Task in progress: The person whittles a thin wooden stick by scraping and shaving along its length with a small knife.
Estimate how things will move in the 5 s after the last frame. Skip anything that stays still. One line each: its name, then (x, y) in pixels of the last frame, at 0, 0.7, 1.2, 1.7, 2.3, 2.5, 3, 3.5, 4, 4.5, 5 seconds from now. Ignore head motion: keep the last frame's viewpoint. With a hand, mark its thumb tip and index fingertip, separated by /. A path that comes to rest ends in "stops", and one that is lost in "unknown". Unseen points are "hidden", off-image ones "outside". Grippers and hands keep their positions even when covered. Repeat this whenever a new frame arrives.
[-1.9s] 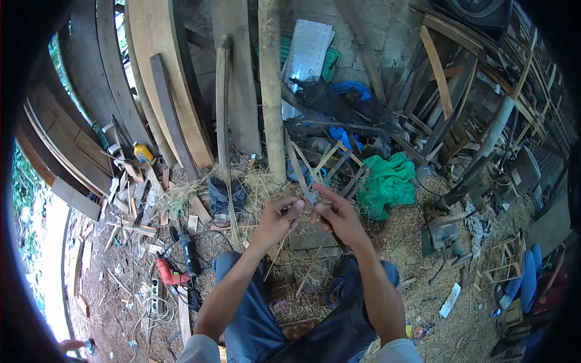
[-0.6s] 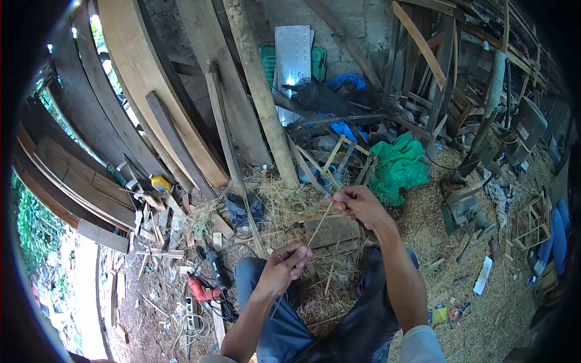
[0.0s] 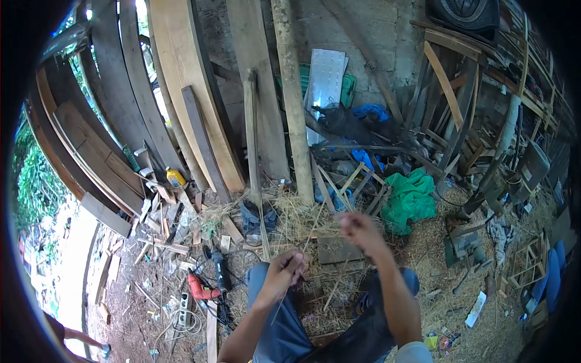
small knife with dark handle: (350, 227) (372, 216) (327, 248) (333, 243) (328, 239) (338, 236) (356, 227) (322, 256) (358, 231) (349, 224) (318, 277)
thin wooden stick: (303, 247) (307, 263) (318, 254) (321, 259) (318, 258) (317, 261) (319, 264) (308, 265) (319, 270) (298, 263) (279, 280)
left hand: (301, 255)/(307, 260) (303, 271)/(307, 279) (317, 260)/(321, 266) (318, 265)/(320, 270) (314, 267)/(315, 267) (312, 270)/(313, 271) (313, 273)/(314, 275) (307, 266)/(313, 272) (312, 278)/(319, 283) (296, 267)/(302, 270) (278, 281)/(286, 285)
right hand: (343, 219)/(338, 219) (371, 198)/(361, 204) (323, 245)/(317, 251) (330, 237)/(326, 244) (323, 234)/(319, 244) (331, 226)/(329, 236) (347, 215)/(344, 226) (315, 249)/(309, 253) (351, 216)/(344, 222) (345, 224)/(345, 218) (312, 268)/(308, 259)

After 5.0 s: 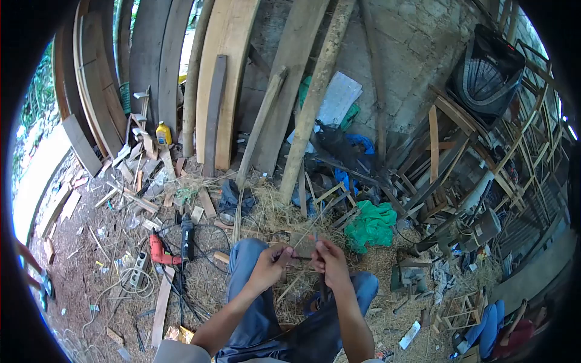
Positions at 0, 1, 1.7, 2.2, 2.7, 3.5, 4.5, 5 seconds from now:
small knife with dark handle: (320, 254) (340, 249) (341, 227) (342, 220) (345, 229) (358, 241) (333, 220) (353, 209)
thin wooden stick: (290, 250) (305, 266) (323, 228) (310, 234) (301, 247) (315, 263) (305, 228) (301, 228)
left hand: (292, 250)/(295, 255) (302, 270)/(303, 268) (322, 232)/(322, 229) (307, 239)/(308, 234) (299, 251)/(300, 245) (307, 271)/(309, 267) (299, 234)/(304, 230) (293, 234)/(295, 230)
right hand: (318, 245)/(313, 239) (336, 244)/(328, 246) (334, 222)/(328, 226) (342, 215)/(335, 218) (344, 220)/(335, 223) (360, 236)/(351, 240) (332, 211)/(324, 216) (352, 200)/(343, 203)

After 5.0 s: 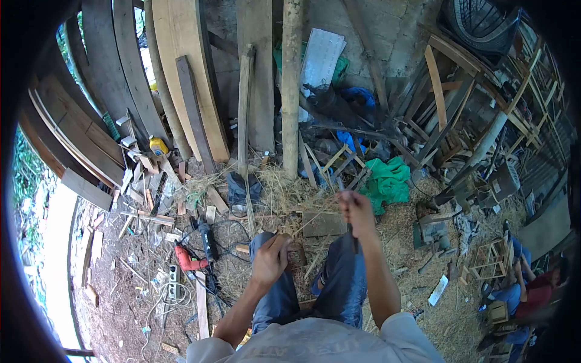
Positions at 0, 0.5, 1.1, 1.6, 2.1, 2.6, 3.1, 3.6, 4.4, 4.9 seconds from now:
small knife with dark handle: (347, 201) (336, 213) (326, 220) (330, 219) (316, 225) (356, 210) (307, 231) (320, 224) (305, 232) (307, 230)
thin wooden stick: (293, 236) (285, 235) (295, 246) (296, 247) (294, 240) (288, 250) (294, 236) stops
left hand: (286, 244)/(288, 239) (284, 239)/(284, 236) (295, 249)/(294, 247) (295, 252)/(296, 252) (290, 243)/(290, 246) (283, 252)/(285, 253) (292, 241)/(292, 238) (292, 243)/(291, 239) (296, 239)/(295, 234) (295, 240)/(295, 236)
right hand: (344, 192)/(336, 197) (334, 210)/(335, 205) (323, 219)/(315, 223) (329, 215)/(322, 219) (321, 219)/(312, 218) (353, 199)/(345, 201) (306, 229)/(298, 230) (317, 219)/(309, 224) (307, 226)/(299, 226) (305, 225)/(302, 225)

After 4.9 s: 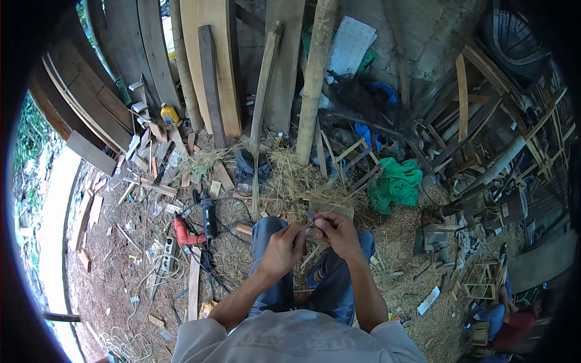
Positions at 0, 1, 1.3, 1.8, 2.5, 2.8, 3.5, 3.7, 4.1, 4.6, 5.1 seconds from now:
small knife with dark handle: (318, 225) (330, 217) (357, 204) (350, 208) (353, 205) (336, 211) (342, 206) (339, 207) (364, 195) (373, 188) (332, 202)
thin wooden stick: (304, 228) (308, 227) (304, 229) (305, 227) (301, 218) (314, 222) (311, 223) (311, 221) (309, 225) (311, 227) (307, 211)
left hand: (304, 234)/(304, 230) (303, 233)/(302, 229) (298, 235)/(299, 231) (299, 233)/(300, 229) (296, 221)/(295, 220) (309, 227)/(309, 225) (308, 229)/(308, 227) (307, 227)/(305, 225) (305, 230)/(303, 228) (307, 233)/(307, 231) (302, 216)/(302, 214)
right hand: (317, 219)/(313, 219) (328, 213)/(321, 216) (357, 195)/(349, 198) (350, 199)/(340, 205) (353, 202)/(345, 197) (335, 205)/(326, 206) (341, 201)/(332, 203) (341, 199)/(332, 201) (364, 186)/(354, 188) (376, 180)/(366, 183) (333, 198)/(325, 197)

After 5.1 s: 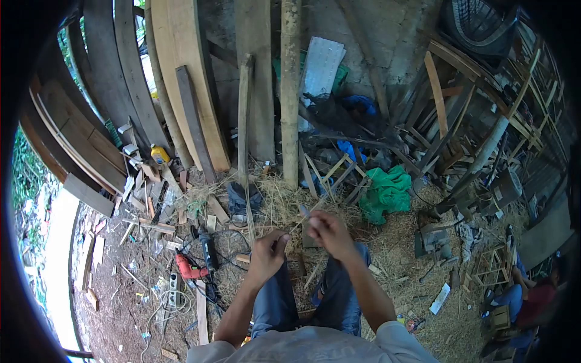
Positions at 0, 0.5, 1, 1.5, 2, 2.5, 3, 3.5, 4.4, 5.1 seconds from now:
small knife with dark handle: (313, 221) (320, 222) (317, 226) (318, 224) (352, 205) (347, 206) (335, 214) (346, 209) (346, 213) (328, 226)
thin wooden stick: (290, 232) (299, 238) (300, 236) (294, 237) (281, 235) (280, 234) (289, 238) (294, 247) (288, 212) (279, 192)
left hand: (286, 237)/(286, 236) (292, 244)/(294, 246) (294, 243)/(295, 241) (287, 245)/(290, 239) (273, 243)/(275, 241) (274, 242)/(275, 239) (281, 248)/(283, 243) (285, 254)/(287, 249) (245, 215)/(247, 209) (286, 212)/(291, 209)
right hand: (313, 217)/(306, 217) (322, 217)/(315, 222) (321, 221)/(312, 225) (317, 220)/(308, 223) (350, 202)/(344, 204) (346, 206)/(340, 205) (333, 208)/(324, 211) (348, 206)/(340, 208) (336, 208)/(332, 214) (326, 222)/(318, 226)

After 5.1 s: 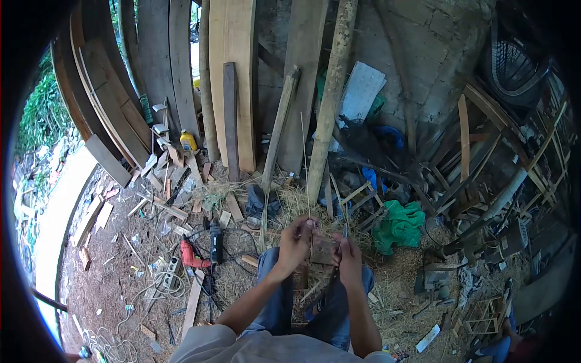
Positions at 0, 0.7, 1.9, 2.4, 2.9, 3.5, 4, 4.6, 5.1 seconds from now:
small knife with dark handle: (345, 243) (334, 238) (338, 242) (332, 245) (377, 226) (383, 219) (382, 214) (385, 213) (338, 228)
thin wooden stick: (308, 201) (342, 223) (349, 229) (348, 229) (341, 238) (339, 235) (338, 232) (330, 225) (334, 222)
left hand: (311, 221)/(315, 220) (317, 250)/(320, 245) (318, 253)/(322, 253) (319, 250)/(322, 250) (304, 256)/(308, 253) (295, 255)/(299, 251) (292, 252)/(299, 245) (279, 245)/(282, 241) (308, 241)/(312, 237)
right hand: (344, 239)/(335, 241) (334, 237)/(325, 236) (338, 242)/(331, 242) (332, 245)/(324, 245) (378, 222)/(369, 221) (384, 215)/(376, 215) (380, 213)/(374, 211) (390, 211)/(381, 204) (336, 225)/(328, 221)

